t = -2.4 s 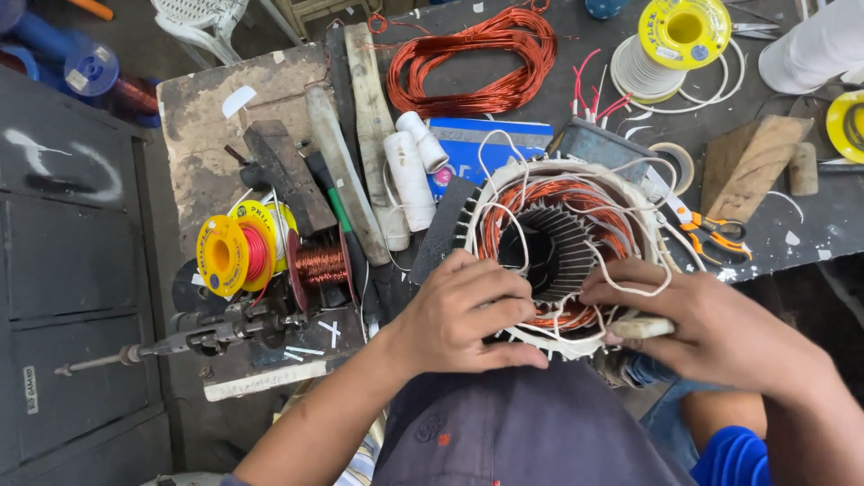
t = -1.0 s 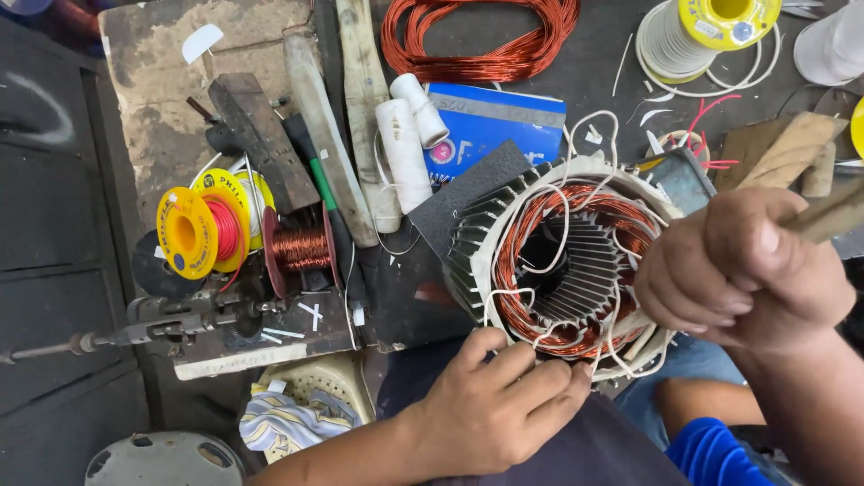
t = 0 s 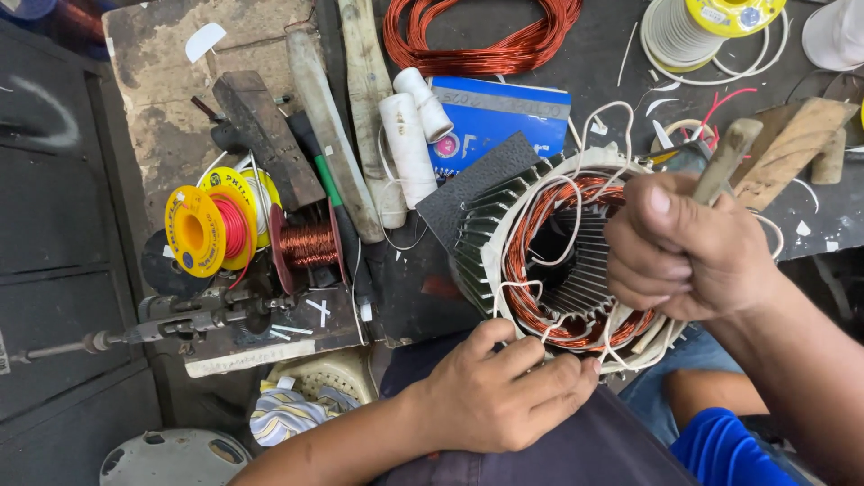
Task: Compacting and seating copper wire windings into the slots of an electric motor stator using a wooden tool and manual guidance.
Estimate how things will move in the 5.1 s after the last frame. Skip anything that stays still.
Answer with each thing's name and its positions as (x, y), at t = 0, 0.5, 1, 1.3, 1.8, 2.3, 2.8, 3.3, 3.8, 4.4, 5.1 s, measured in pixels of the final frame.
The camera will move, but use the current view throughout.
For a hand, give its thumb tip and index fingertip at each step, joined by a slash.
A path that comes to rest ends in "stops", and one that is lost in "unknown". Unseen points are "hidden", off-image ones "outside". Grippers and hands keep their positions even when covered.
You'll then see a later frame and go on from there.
tapered wooden tamping stick: (686, 223) (755, 373) (756, 335) (773, 310) (768, 308) (802, 307) (788, 256) (753, 239) (731, 241) (710, 298) (758, 286)
left hand: (588, 370)/(586, 375) (584, 368)/(582, 369) (593, 339)/(589, 353) (591, 334)/(591, 344) (561, 330)/(582, 333) (557, 358)/(573, 357) (548, 362)/(561, 362) (553, 357)/(565, 362) (548, 357)/(546, 377) (557, 364)/(552, 369) (546, 358)/(554, 367)
right hand: (653, 204)/(672, 244) (729, 386)/(732, 393) (764, 297)/(745, 344) (756, 265)/(734, 322) (752, 264)/(738, 317) (789, 290)/(771, 332) (800, 211)/(775, 265) (754, 193)/(740, 248) (708, 189)/(716, 246) (662, 279)/(684, 314) (782, 290)/(774, 309)

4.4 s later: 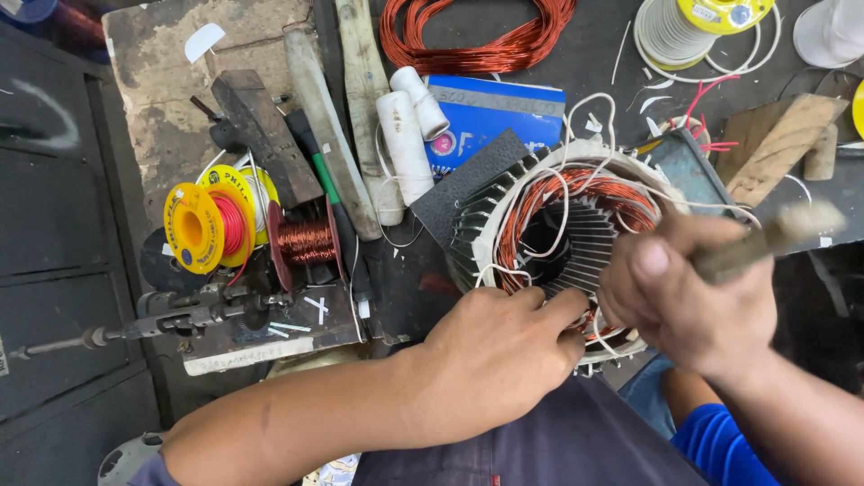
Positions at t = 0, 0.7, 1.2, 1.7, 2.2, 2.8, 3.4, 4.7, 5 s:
tapered wooden tamping stick: (695, 273) (740, 258) (662, 205) (614, 190) (621, 189) (618, 190) (719, 322) (743, 317) (762, 315)
left hand: (551, 348)/(546, 353) (540, 343)/(547, 351) (548, 336)/(546, 349) (550, 338)/(546, 354) (545, 339)/(545, 354) (543, 338)/(540, 357) (549, 345)/(546, 354) (539, 345)/(532, 358) (533, 349)/(536, 346)
right hand: (649, 254)/(671, 291) (761, 258)/(757, 282) (662, 195)/(684, 225) (594, 149)/(621, 194) (602, 140)/(623, 191) (594, 150)/(618, 190) (681, 327)/(681, 340) (719, 320)/(740, 335) (788, 285)/(780, 331)

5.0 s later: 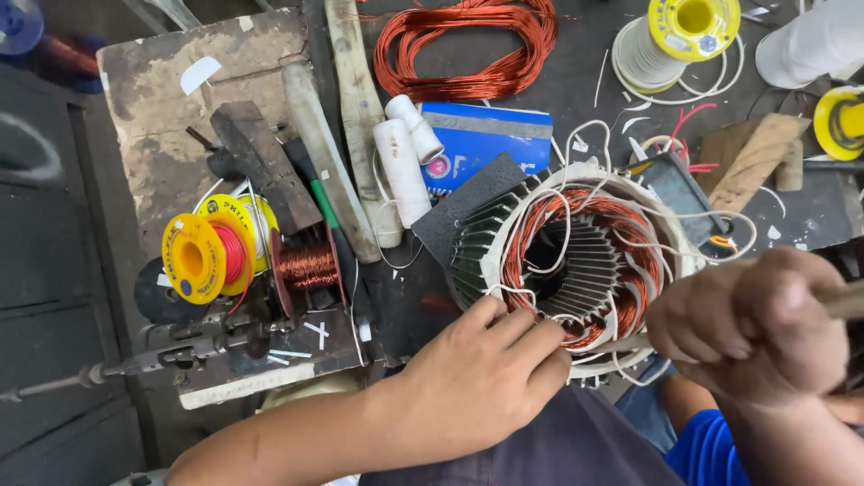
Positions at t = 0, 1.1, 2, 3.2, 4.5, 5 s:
electric motor stator with copper windings: (581, 267) (581, 266) (574, 265) (593, 283) (582, 274) (575, 269)
tapered wooden tamping stick: (756, 317) (744, 368) (706, 262) (769, 423) (627, 417) (620, 439)
left hand: (543, 360)/(546, 357) (547, 356)/(545, 359) (542, 348)/(538, 358) (513, 326)/(515, 334) (537, 364)/(552, 366) (559, 363)/(557, 322)
right hand: (778, 288)/(773, 331) (709, 368)/(709, 376) (681, 232)/(696, 276) (846, 464)/(837, 457) (612, 401)/(587, 367) (628, 434)/(572, 352)

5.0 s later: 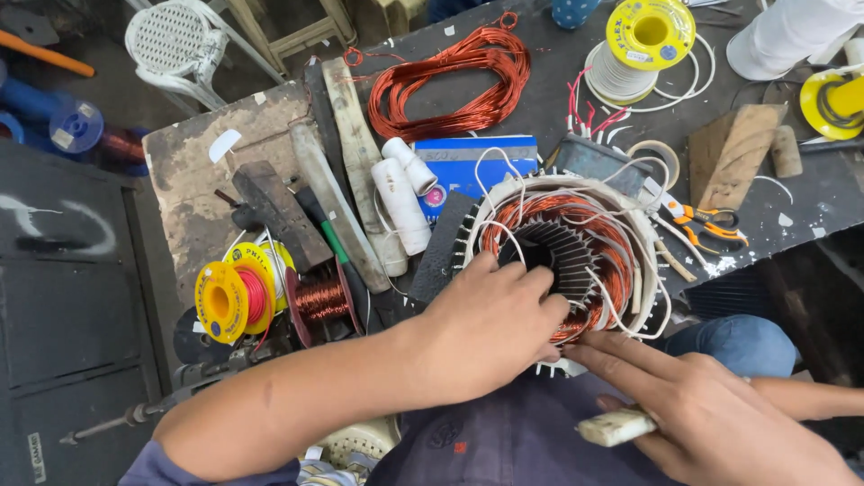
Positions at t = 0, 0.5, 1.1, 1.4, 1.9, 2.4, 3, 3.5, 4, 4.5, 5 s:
electric motor stator with copper windings: (556, 265) (555, 265) (555, 264) (554, 267) (551, 259) (550, 259) (545, 256) (541, 252) (550, 255) stops
tapered wooden tamping stick: (621, 425) (639, 421) (708, 347) (755, 297) (720, 265) (690, 211) (657, 199) (608, 183) (673, 299) (674, 234) (666, 287)
left hand: (553, 356)/(547, 317) (535, 338)/(548, 334) (584, 369)/(555, 325) (526, 332)/(543, 331) (557, 333)/(580, 323) (547, 335)/(551, 348) (557, 325)/(566, 332) (554, 335)/(560, 333) (556, 327)/(552, 341) (557, 337)/(558, 340) (574, 348)/(557, 362)
right hand: (632, 422)/(563, 344) (633, 417)/(576, 355) (764, 375)/(761, 381) (827, 314)/(821, 333) (739, 258)/(739, 283) (682, 206)/(698, 232) (631, 190)/(655, 220) (558, 182)/(600, 214) (620, 293)/(646, 319) (632, 233)/(660, 267) (596, 300)/(634, 322)

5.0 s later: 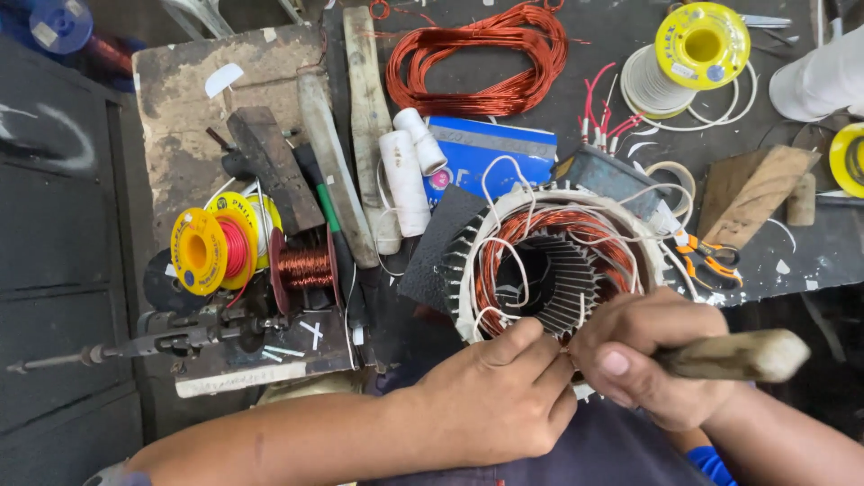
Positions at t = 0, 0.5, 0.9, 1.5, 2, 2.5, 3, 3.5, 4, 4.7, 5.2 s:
electric motor stator with copper windings: (553, 278) (557, 286) (552, 282) (549, 283) (549, 285) (554, 282) (548, 282) (535, 278) (544, 277) (547, 283) (546, 285)
tapered wooden tamping stick: (682, 358) (710, 317) (703, 268) (652, 245) (616, 242) (677, 406) (686, 256) (653, 233) (688, 333) (676, 309) (666, 311)
left hand: (561, 382)/(540, 392) (546, 366)/(545, 371) (539, 366)/(547, 368) (532, 370)/(535, 377) (532, 366)/(531, 383) (532, 365)/(530, 382) (537, 364)/(530, 379) (528, 362)/(520, 374) (519, 361)/(517, 378) (519, 355)/(516, 379) (514, 360)/(515, 375)
right hand: (605, 358)/(636, 382) (680, 312)/(684, 340) (673, 250)/(693, 291) (606, 235)/(640, 265) (550, 240)/(599, 268) (601, 381)/(620, 401) (672, 240)/(681, 278) (636, 237)/(651, 268) (658, 332)/(676, 346) (643, 288)/(655, 328) (631, 293)/(644, 335)

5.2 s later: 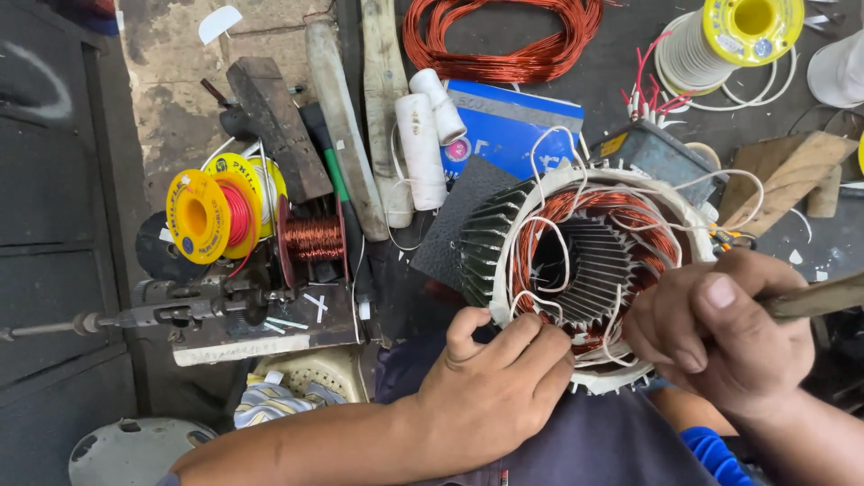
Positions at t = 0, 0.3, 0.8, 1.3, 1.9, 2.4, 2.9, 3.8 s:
electric motor stator with copper windings: (591, 273) (589, 269) (590, 274) (587, 263) (590, 263) (596, 262) (610, 278) (609, 272)
tapered wooden tamping stick: (749, 313) (738, 428) (763, 378) (749, 255) (756, 279) (762, 317) (764, 416) (695, 438)
left hand: (553, 350)/(551, 365) (554, 348)/(551, 363) (551, 344)/(560, 351) (586, 351)/(593, 350) (584, 354)/(591, 351) (591, 348)/(589, 347) (558, 361)/(549, 365) (519, 339)/(530, 345)
right hand: (710, 291)/(716, 336) (681, 386)/(666, 417) (843, 427)/(834, 438) (737, 248)/(752, 277) (759, 263)/(770, 295) (771, 303)/(818, 328) outside (645, 384)/(637, 404)

